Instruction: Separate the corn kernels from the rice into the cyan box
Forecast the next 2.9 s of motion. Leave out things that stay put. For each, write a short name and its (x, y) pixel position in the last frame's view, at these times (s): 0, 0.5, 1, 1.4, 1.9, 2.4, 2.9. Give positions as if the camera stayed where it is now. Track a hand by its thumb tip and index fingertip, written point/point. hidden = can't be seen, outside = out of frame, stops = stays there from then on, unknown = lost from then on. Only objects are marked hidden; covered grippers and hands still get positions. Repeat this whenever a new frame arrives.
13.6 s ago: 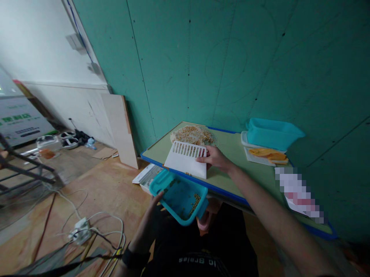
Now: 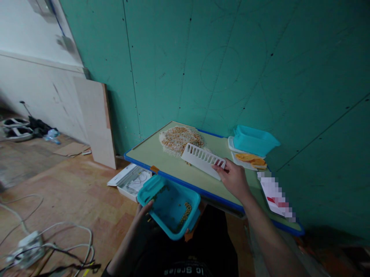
white slotted plastic scraper: (203, 160) (202, 160) (198, 162) (196, 164) (202, 188) (208, 163) (208, 165)
small cluster of corn kernels: (188, 162) (188, 162) (188, 168) (190, 171) hidden hidden hidden
right hand: (213, 165)/(217, 169) (210, 164)/(214, 168) (207, 166)/(210, 169) (207, 169)/(209, 173) (221, 195)/(211, 195) (219, 168)/(217, 172) (219, 169)/(217, 172)

